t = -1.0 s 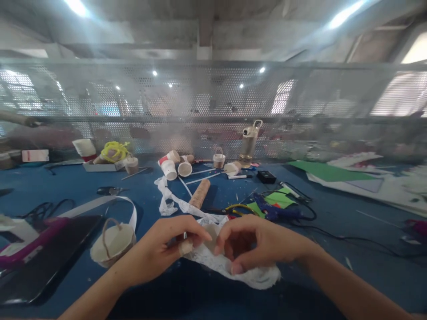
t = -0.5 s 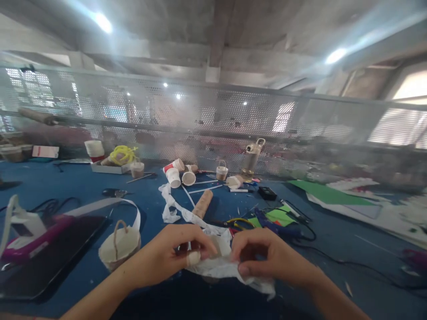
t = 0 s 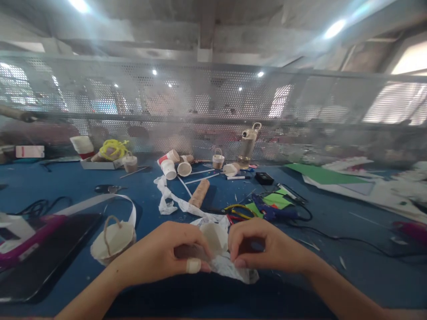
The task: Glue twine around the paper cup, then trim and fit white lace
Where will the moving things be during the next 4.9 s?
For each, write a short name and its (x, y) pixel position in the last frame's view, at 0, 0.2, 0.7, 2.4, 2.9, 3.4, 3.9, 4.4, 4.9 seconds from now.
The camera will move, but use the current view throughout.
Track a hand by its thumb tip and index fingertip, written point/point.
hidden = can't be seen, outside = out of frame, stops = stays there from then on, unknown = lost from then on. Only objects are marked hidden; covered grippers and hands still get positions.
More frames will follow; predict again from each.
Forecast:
twine-wrapped paper cup: (215, 241) (215, 241) (215, 241) (215, 241) (215, 241) (215, 241) (218, 245) (219, 245) (226, 254)
white lace strip: (225, 265) (224, 265) (224, 267) (208, 269) (217, 262) (221, 263) (221, 263) (221, 255) (227, 252)
left hand: (208, 269)/(210, 261) (208, 269)/(207, 264) (208, 276)/(197, 278) unknown
right hand: (235, 271)/(233, 264) (234, 270)/(234, 264) (244, 264)/(243, 253) (224, 261)/(224, 257) (222, 258)/(225, 254) (224, 259)/(226, 254) (227, 261)/(225, 256) (223, 248)/(227, 247) (226, 243)/(228, 242)

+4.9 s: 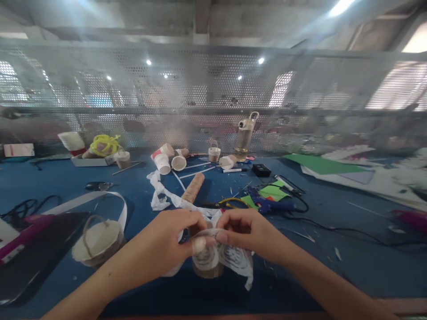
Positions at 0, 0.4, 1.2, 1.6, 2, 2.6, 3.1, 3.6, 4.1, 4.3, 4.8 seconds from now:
twine-wrapped paper cup: (207, 255) (199, 264) (205, 284) (203, 274) (197, 279) (198, 248) (197, 259) (196, 270) (198, 259) (200, 244) (206, 244)
white lace strip: (215, 249) (210, 251) (209, 261) (208, 252) (210, 258) (213, 237) (207, 246) (203, 254) (200, 246) (200, 231) (206, 232)
left hand: (211, 237)/(203, 241) (200, 238)/(193, 244) (195, 246)/(190, 252) (198, 233)/(202, 235) (201, 241)/(191, 248) (198, 225)/(194, 234) (188, 235)/(186, 243) (185, 239)/(182, 248) (189, 231)/(185, 240) (196, 218)/(192, 230) (210, 229)/(201, 236)
right hand: (214, 240)/(217, 238) (222, 242)/(218, 233) (223, 259)/(221, 249) (217, 246)/(221, 247) (224, 250)/(215, 235) (236, 236)/(231, 212) (223, 236)/(223, 216) (222, 250)/(225, 246) (216, 232)/(220, 230) (222, 211)/(217, 211) (205, 232)/(206, 211)

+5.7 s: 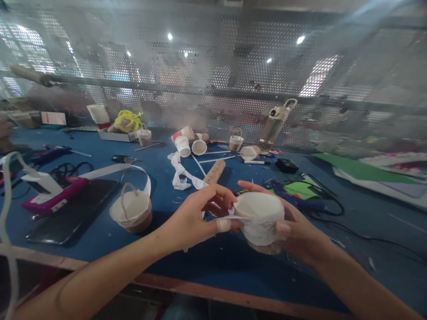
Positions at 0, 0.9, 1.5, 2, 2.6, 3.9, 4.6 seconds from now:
twine-wrapped paper cup: (262, 222) (282, 227) (282, 240) (263, 226) (257, 221) (258, 221) (240, 227)
white lace strip: (252, 228) (263, 231) (267, 242) (253, 229) (246, 220) (246, 216) (236, 212)
left hand: (243, 227)/(237, 207) (240, 226)/(244, 210) (244, 240)/(249, 230) (241, 227)/(236, 227) (242, 219)/(239, 207) (239, 212)/(231, 209) (230, 200)/(220, 205)
right hand: (275, 225)/(241, 184) (313, 214)/(262, 193) (298, 216)/(243, 192) (276, 225)/(240, 186) (249, 217)/(242, 181) (251, 207)/(242, 198) (241, 234)/(240, 208)

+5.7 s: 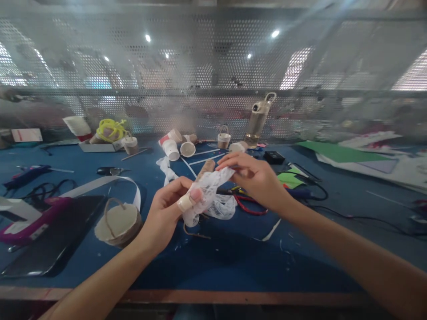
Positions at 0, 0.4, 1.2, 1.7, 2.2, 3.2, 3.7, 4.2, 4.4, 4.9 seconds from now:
twine-wrapped paper cup: (186, 207) (173, 201) stops
white lace strip: (207, 193) (221, 220) (227, 207) (228, 213) (227, 226) (221, 227) (217, 218) (212, 208) (215, 211) (221, 223)
red and yellow scissors: (245, 200) hidden hidden hidden hidden (241, 196) (249, 192) (295, 217) (287, 222) (281, 234)
left hand: (201, 190)/(196, 200) (230, 227)/(220, 221) (224, 215)/(216, 216) (230, 228)/(217, 215) (231, 235)/(238, 217) (232, 236)/(241, 208) (225, 225)/(234, 198) (222, 220)/(223, 179) (226, 228)/(230, 185) (232, 242)/(242, 199)
right hand: (223, 173)/(218, 173) (226, 193)/(214, 192) (254, 192)/(228, 216) (238, 206)/(235, 208) (238, 198)/(238, 195) (253, 199)/(244, 195) (265, 198)/(249, 182) (280, 236)/(259, 200) (285, 257)/(255, 213) (281, 269)/(249, 225)

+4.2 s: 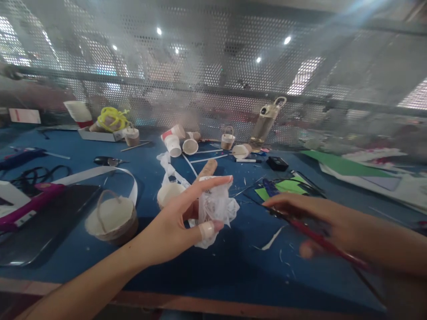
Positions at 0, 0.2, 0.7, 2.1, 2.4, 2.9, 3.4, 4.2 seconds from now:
white lace strip: (216, 211) (219, 215) (225, 228) (227, 235) (227, 232) (225, 216) (223, 222) (224, 223)
red and yellow scissors: (304, 228) (296, 233) (288, 246) (272, 246) (271, 245) (268, 235) (263, 237) (261, 237)
left hand: (226, 225)/(230, 180) (230, 234)/(237, 187) (235, 250)/(250, 204) (236, 250)/(252, 229) (231, 238)/(238, 245) (230, 223)/(224, 244) (213, 231)/(217, 245) (215, 230)/(219, 245)
right hand: (285, 247)/(263, 206) (290, 270)/(258, 219) (286, 284)/(252, 232) (281, 286)/(254, 245) (288, 297)/(244, 240) (301, 254)/(238, 245) (298, 250)/(238, 247) (297, 258)/(238, 246)

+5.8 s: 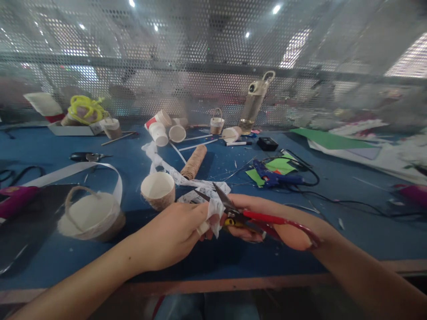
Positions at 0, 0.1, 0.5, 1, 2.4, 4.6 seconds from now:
left hand: (205, 220)/(208, 236) (206, 221)/(208, 237) (206, 221)/(207, 235) (202, 226)/(205, 239) (211, 229)/(208, 240) (213, 200)/(208, 213)
right hand: (294, 241)/(226, 232) (260, 228)/(226, 232) (253, 243)/(232, 227) (300, 245)/(236, 230) (291, 243)/(235, 226) unknown

